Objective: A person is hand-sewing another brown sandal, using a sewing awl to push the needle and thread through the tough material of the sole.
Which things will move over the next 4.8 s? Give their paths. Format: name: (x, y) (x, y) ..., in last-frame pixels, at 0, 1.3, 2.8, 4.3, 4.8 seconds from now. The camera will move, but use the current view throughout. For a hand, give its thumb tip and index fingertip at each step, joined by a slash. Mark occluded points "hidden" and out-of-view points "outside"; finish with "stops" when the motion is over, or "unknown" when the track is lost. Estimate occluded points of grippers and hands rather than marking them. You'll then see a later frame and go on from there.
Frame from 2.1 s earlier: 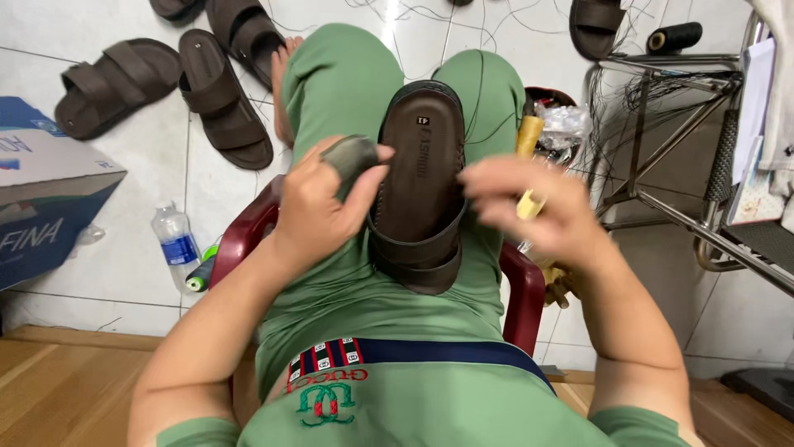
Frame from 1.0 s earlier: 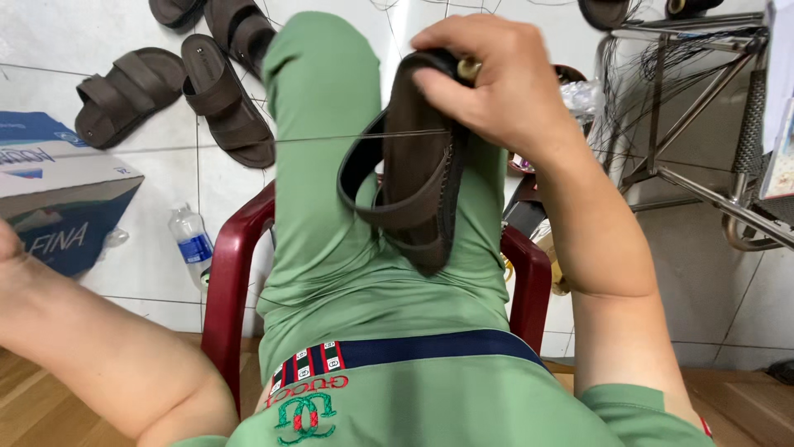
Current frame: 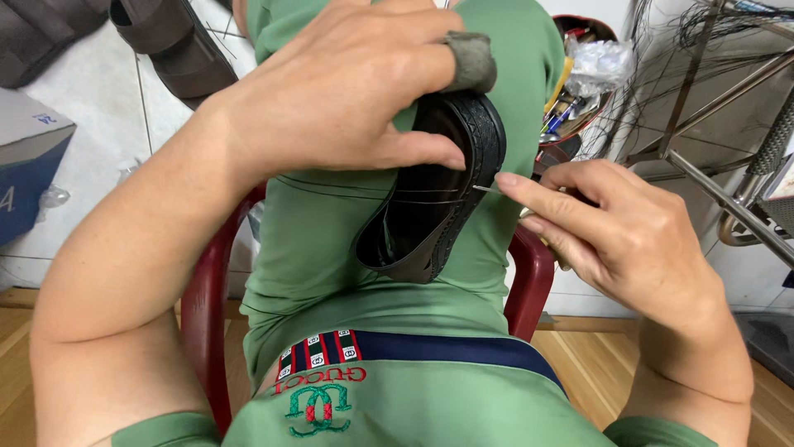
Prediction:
sewing awl with brass ferrule: (527, 209) (509, 209) hidden (573, 190) (674, 148)
black sewing thread: (360, 192) (360, 192) (294, 178) (497, 185) (555, 172)
left hand: (459, 170)/(419, 98) (463, 181)/(446, 108) (448, 193)/(442, 165) (491, 65)/(515, 70) (497, 178)/(467, 165)
right hand: (532, 217)/(509, 190) (506, 223)/(506, 209) (524, 239)/(521, 240) (506, 209)/(511, 215) (593, 171)/(606, 132)

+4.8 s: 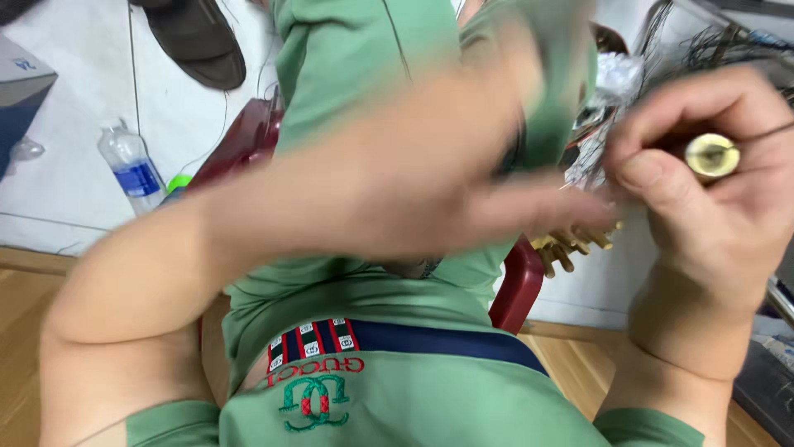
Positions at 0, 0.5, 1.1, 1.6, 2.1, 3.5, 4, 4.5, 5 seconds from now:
brown sandal: (450, 177) (450, 177) (438, 193) (449, 132) (463, 187) (448, 178) (448, 178) (448, 178) (442, 196)
sewing awl with brass ferrule: (712, 155) (530, 198) (515, 183) (537, 202) (512, 209) (594, 194) (722, 169) (536, 191) (519, 173)
black sewing thread: (583, 168) (467, 170) (467, 170) (337, 65) (360, 62) (512, 196) (420, 92) (387, 94) (459, 152)
left hand: (522, 167)/(488, 150) (454, 197)/(412, 127) (463, 204)/(450, 124) (444, 230)/(435, 219) (474, 172)/(462, 144) (510, 119)/(549, 116) (502, 38)/(427, 47) (380, 20)/(300, 71) (464, 204)/(446, 114)
right hand: (622, 171)/(637, 131) (551, 211)/(526, 179) (524, 204)/(523, 184) (513, 215)/(538, 174) (534, 229)/(521, 200) (521, 219)/(521, 211) (616, 179)/(623, 171) (558, 202)/(527, 176) (566, 200)/(528, 163)

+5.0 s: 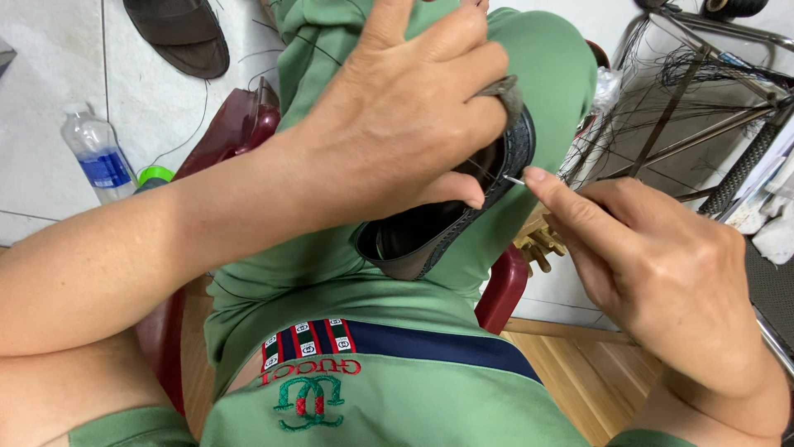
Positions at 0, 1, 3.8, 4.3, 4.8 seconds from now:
brown sandal: (453, 205) (463, 207) (457, 197) (449, 203) (470, 210)
sewing awl with brass ferrule: (526, 185) (540, 204) (540, 188) (537, 180) (557, 195)
black sewing thread: (471, 164) (480, 179) (487, 149) (487, 149) (486, 191)
left hand: (472, 213)/(462, 127) (471, 193)/(447, 175) (455, 156)/(484, 55) (479, 214)/(463, 121) (452, 178)/(438, 188)
right hand: (568, 212)/(537, 176) (521, 213)/(542, 173) (571, 206)/(543, 176) (567, 201)/(547, 172) (545, 208)/(549, 193)

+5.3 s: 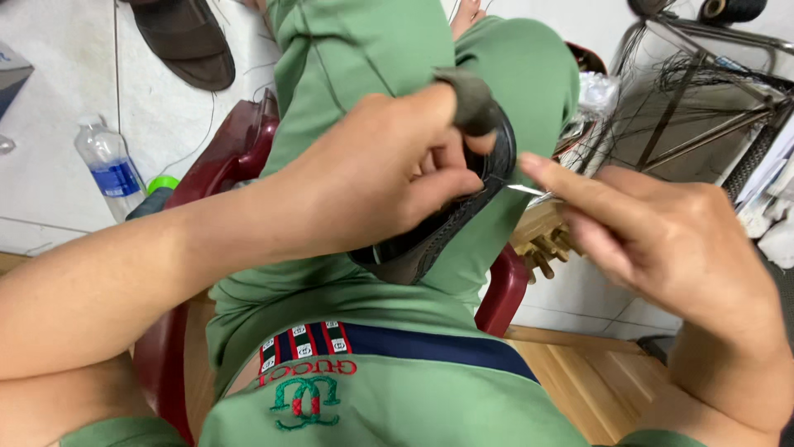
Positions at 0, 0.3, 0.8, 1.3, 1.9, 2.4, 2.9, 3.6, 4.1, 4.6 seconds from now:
brown sandal: (457, 205) (455, 211) (447, 209) (447, 209) (447, 209) (447, 209) (439, 201) (444, 162) (445, 170) (437, 179)
sewing awl with brass ferrule: (548, 196) (565, 200) (599, 208) (532, 235) (610, 190) (606, 173) (537, 150) (521, 179) (565, 217) (487, 218)
black sewing thread: (499, 181) (529, 207) (539, 174) (472, 222) (497, 188) (509, 163) (504, 50) (400, 153) (412, 180) (422, 189)
left hand: (475, 188)/(469, 158) (482, 176)/(476, 140) (420, 126)/(390, 184) (423, 196)/(370, 202) (422, 205)/(394, 213) (526, 64)/(546, 70) (433, 60)/(427, 49) (298, 116)/(306, 102) (386, 116)/(401, 105) (453, 167)/(410, 117)
right hand: (586, 205)/(534, 168) (567, 222)/(563, 223) (522, 187)/(507, 169) (450, 225)/(467, 191) (550, 213)/(569, 162) (531, 189)/(532, 195) (480, 142)/(521, 84) (478, 178)/(508, 135) (559, 228)/(554, 185) (507, 235)/(497, 213)

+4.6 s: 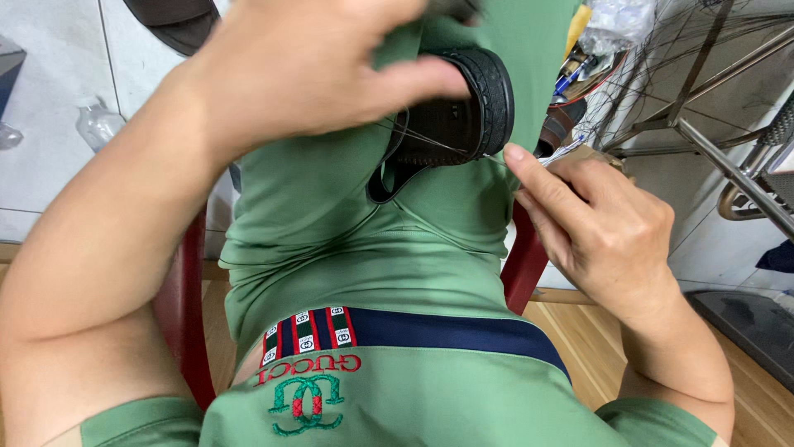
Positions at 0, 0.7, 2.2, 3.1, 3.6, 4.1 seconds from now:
brown sandal: (444, 122) (437, 133) (452, 106) (431, 123) stops
sewing awl with brass ferrule: (506, 165) (500, 158) (581, 206) (678, 130) (567, 167) (662, 129)
black sewing thread: (428, 139) (428, 139) (492, 170) (525, 150) (495, 120) (552, 156)
left hand: (462, 105)/(407, 48) (488, 124)/(455, 62) (434, 162)/(411, 158) (412, 174)/(370, 189) (437, 13)/(457, 27) (481, 58)/(414, 61)
right hand: (530, 184)/(517, 157) (514, 171)/(512, 157) (582, 226)/(553, 197) (617, 95)/(621, 88) (504, 177)/(509, 186) (579, 135)/(596, 127)

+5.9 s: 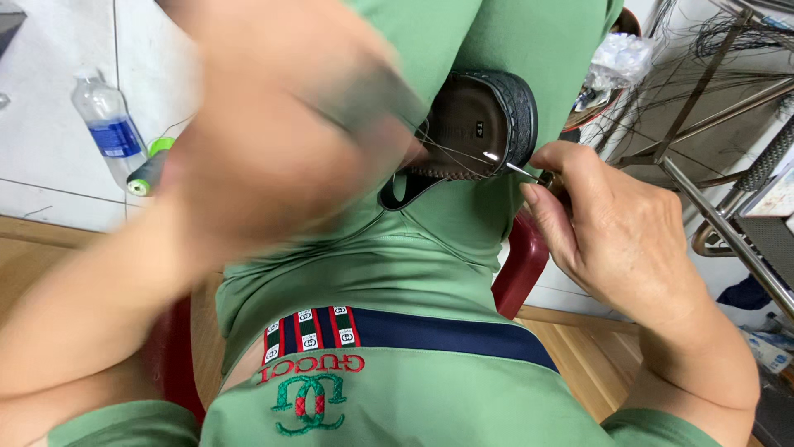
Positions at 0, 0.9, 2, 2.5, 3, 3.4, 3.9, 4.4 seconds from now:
brown sandal: (462, 134) (479, 133) (453, 144) (453, 144) (453, 144) (453, 144) (486, 146) (494, 144)
sewing awl with brass ferrule: (548, 183) (558, 214) hidden (584, 186) (638, 165) (548, 180) (537, 178) (531, 170)
black sewing thread: (453, 151) (318, 123) (536, 186) (520, 199) (536, 179) (399, 110) (473, 158) (473, 158)
left hand: (337, 66)/(262, 86) (479, 175)/(474, 143) (461, 161)/(399, 176) (514, 146)/(525, 150) unknown
right hand: (540, 193)/(549, 166) (579, 200)/(541, 173) (698, 161)/(701, 191) (522, 207)/(528, 213) (559, 181)/(563, 174) (565, 202)/(543, 165) (570, 200)/(536, 160) (543, 187)/(546, 175)

